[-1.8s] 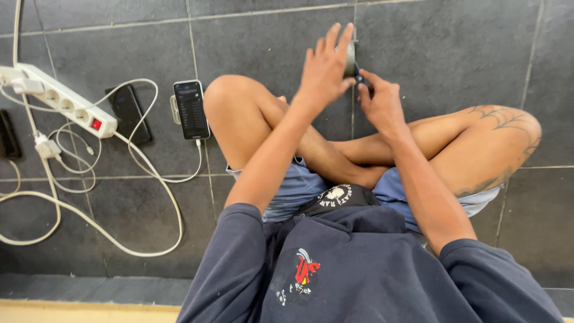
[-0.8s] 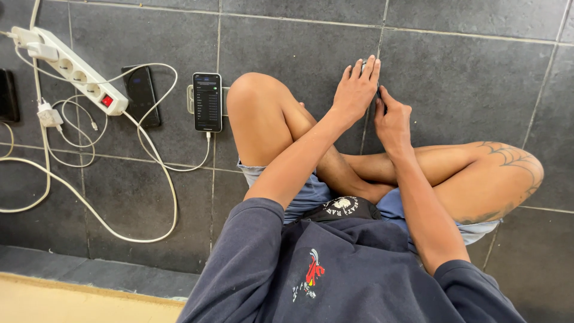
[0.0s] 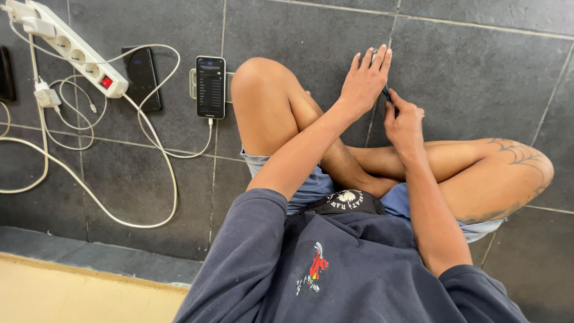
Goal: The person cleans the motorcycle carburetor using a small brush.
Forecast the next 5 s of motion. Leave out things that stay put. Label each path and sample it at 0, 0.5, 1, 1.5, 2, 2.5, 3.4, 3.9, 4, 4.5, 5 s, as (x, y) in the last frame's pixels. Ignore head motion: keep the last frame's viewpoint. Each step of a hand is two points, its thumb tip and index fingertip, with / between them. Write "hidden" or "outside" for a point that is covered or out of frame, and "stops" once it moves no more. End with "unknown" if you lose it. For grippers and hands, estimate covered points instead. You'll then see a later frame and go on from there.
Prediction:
small dark blue brush: (388, 97) (390, 90) (390, 89) (392, 88) (390, 89) (390, 89) (391, 85) (391, 87) (390, 87) (384, 93) (385, 95)
left hand: (368, 82)/(388, 50) (371, 80)/(388, 50) (380, 82)/(389, 35) (199, 101)/(175, 107) (208, 101)/(180, 111) (187, 102)/(171, 103) (372, 92)/(383, 44) stops
right hand: (389, 103)/(387, 91) (391, 94)/(388, 81) (391, 96)/(390, 82) (393, 96)/(392, 84) (392, 97)/(392, 84) (392, 97)/(392, 84) (393, 97)/(391, 80) (394, 98)/(392, 81) (392, 97)/(390, 79) (389, 107)/(386, 88) (392, 109)/(388, 90)

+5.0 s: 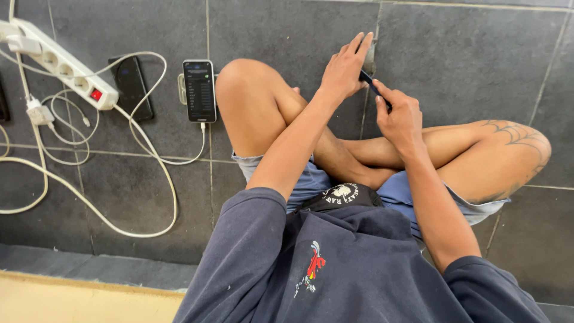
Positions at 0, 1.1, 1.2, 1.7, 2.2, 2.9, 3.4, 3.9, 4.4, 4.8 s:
small dark blue brush: (373, 86) (384, 77) (385, 67) (385, 90) (383, 77) (392, 82) (398, 77) (391, 77) (395, 76) (400, 70)
gray metal carburetor bowl: (369, 59) (368, 60) (371, 61) (373, 65) (381, 65) (380, 65) (374, 69) stops
left hand: (364, 83)/(369, 34) (359, 82)/(375, 35) (360, 83)/(375, 34) (361, 87)/(381, 42) (363, 92)/(383, 42) (363, 92)/(384, 42) (361, 93)/(382, 45) (361, 93)/(379, 42) (361, 97)/(373, 49) (364, 96)/(374, 51)
right hand: (382, 99)/(375, 81) (390, 88)/(386, 76) (389, 82)/(388, 66) (389, 99)/(384, 86) (385, 87)/(381, 76) (398, 90)/(392, 79) (402, 83)/(398, 71) (399, 90)/(393, 74) (400, 86)/(394, 73) (406, 83)/(402, 69)

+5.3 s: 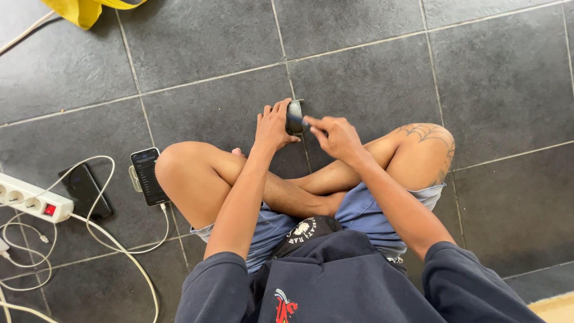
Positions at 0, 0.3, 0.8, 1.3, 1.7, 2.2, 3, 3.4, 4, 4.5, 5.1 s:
left hand: (296, 141)/(289, 101) (286, 138)/(269, 97) (139, 188)/(125, 186) (158, 202)/(140, 203) (156, 195)/(139, 203) (153, 192)/(137, 201) (156, 173)/(134, 199) (150, 177)/(132, 201) (142, 195)/(132, 207) (134, 172)/(124, 169) (143, 175)/(123, 186)

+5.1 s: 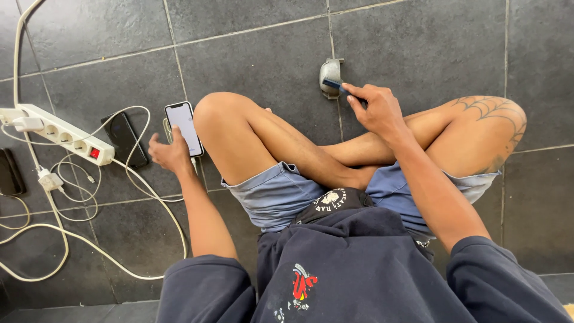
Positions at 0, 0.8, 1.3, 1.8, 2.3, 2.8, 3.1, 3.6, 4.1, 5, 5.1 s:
small dark blue brush: (342, 88) (344, 85) (346, 84) (346, 84) (346, 83) (345, 85) (344, 86) (348, 85) (349, 81) (347, 83) (351, 80)
left hand: (175, 127)/(156, 136) (183, 121)/(158, 142) (187, 123)/(159, 142) (188, 123)/(160, 143) (185, 120)/(160, 143) (189, 125)/(161, 143) (189, 124)/(161, 143) (190, 125)/(161, 143) (184, 125)/(160, 144) (176, 124)/(153, 147) (175, 125)/(152, 147)
right hand: (352, 98)/(345, 86) (352, 95)/(344, 83) (354, 92)/(347, 80) (354, 92)/(348, 80) (355, 91)/(348, 80) (354, 93)/(347, 82) (353, 96)/(346, 86) (357, 94)/(350, 82) (359, 91)/(352, 79) (356, 94)/(350, 82) (360, 90)/(354, 78)

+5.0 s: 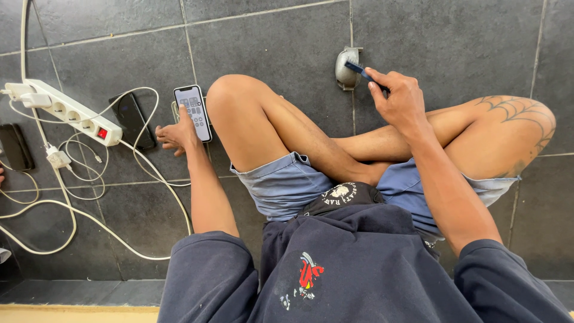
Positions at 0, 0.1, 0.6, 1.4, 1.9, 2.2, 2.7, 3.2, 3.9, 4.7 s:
left hand: (184, 107)/(160, 129) (183, 107)/(159, 129) (179, 106)/(159, 129) (183, 106)/(160, 129) (183, 122)/(162, 129) (190, 126)/(165, 128) (190, 127)/(167, 129) (182, 122)/(157, 118) (344, 84)/(352, 47) (344, 85)/(350, 48)
right hand: (373, 85)/(368, 71) (378, 81)/(372, 67) (375, 83)/(370, 69) (364, 91)/(358, 79) (369, 86)/(363, 73) (370, 85)/(364, 73) (369, 85)/(363, 71) (375, 85)/(369, 72) (376, 83)/(373, 71) (371, 82)/(366, 74)

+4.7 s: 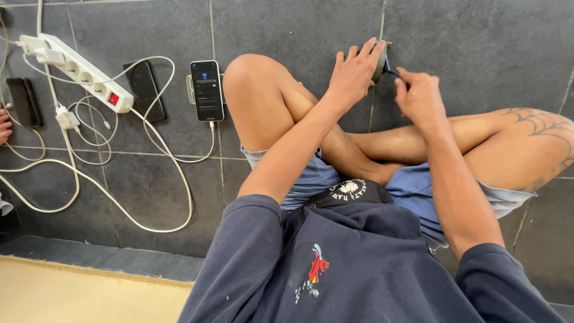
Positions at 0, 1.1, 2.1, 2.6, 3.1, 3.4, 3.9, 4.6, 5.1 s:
small dark blue brush: (395, 74) (392, 81) (387, 69) (391, 75) (382, 87) (394, 78) (387, 88) (393, 91) (401, 83)
gray metal carburetor bowl: (379, 63) (377, 62) (367, 53) (371, 58) (379, 56) (380, 53) (376, 60) stops
left hand: (367, 80)/(381, 41) (367, 80)/(380, 41) (365, 73)/(372, 30) (370, 78)/(379, 34) (371, 79)/(383, 42) (367, 77)/(380, 38) (363, 83)/(375, 41) (366, 90)/(379, 42) (365, 91)/(381, 42)
right hand: (398, 80)/(393, 72) (393, 86)/(389, 77) (392, 70)/(385, 67) (398, 77)/(390, 76) (385, 91)/(385, 83) (401, 84)/(399, 77) (393, 95)/(389, 90) (400, 94)/(399, 90) (408, 89)/(406, 82)

